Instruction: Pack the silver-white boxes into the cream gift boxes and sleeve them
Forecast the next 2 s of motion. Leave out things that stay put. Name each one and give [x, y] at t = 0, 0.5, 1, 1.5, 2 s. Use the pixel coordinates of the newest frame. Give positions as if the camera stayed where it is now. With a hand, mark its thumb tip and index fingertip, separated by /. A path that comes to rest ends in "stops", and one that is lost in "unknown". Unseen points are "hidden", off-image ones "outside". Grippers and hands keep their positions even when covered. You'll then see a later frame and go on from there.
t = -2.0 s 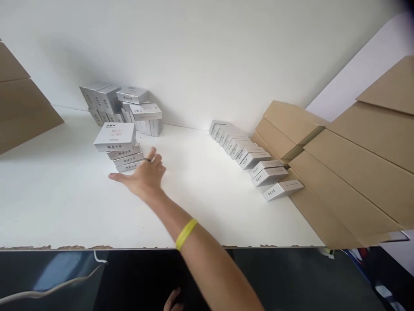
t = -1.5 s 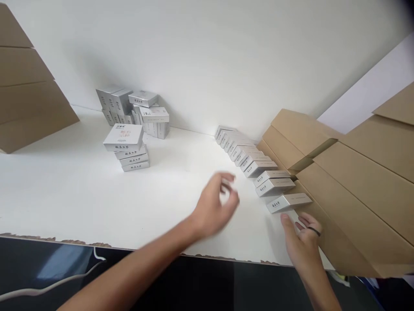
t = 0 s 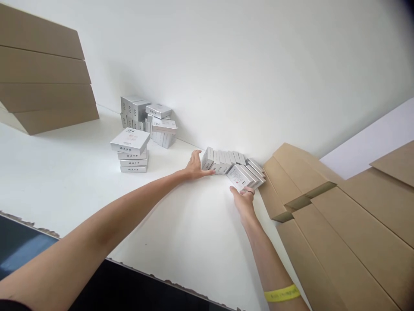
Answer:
long row of silver-white boxes: [222, 162] [227, 162] [222, 162] [216, 161] [212, 159]
left hand: [211, 166]/[204, 152] [238, 168]/[235, 155] [247, 173]/[250, 168] [235, 169]/[239, 164] [229, 169]/[235, 160]
right hand: [234, 184]/[245, 186] [241, 177]/[258, 168] [238, 177]/[249, 165] [239, 176]/[252, 166] [240, 174]/[253, 165]

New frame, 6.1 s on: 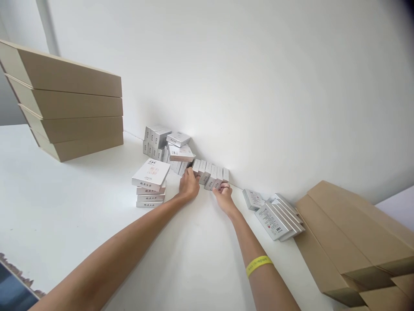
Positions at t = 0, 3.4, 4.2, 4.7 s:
short row of silver-white boxes: [279, 217] [259, 214] [238, 201] [238, 196]
left hand: [200, 176]/[195, 172] [245, 238]/[239, 216] [237, 247]/[228, 224] [235, 244]/[228, 225]
right hand: [214, 187]/[217, 185] [247, 208]/[261, 193] [226, 185]/[253, 186] [234, 174]/[252, 184]

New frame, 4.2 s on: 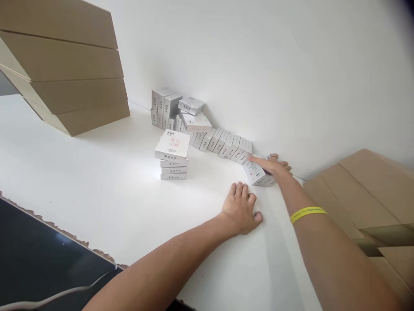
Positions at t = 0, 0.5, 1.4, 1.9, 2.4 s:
short row of silver-white boxes: [260, 171] [259, 165] [263, 162] [272, 165] [272, 165]
right hand: [249, 155]/[277, 156] [258, 143]/[276, 154] [276, 137]/[278, 146] [293, 192]/[282, 191] unknown

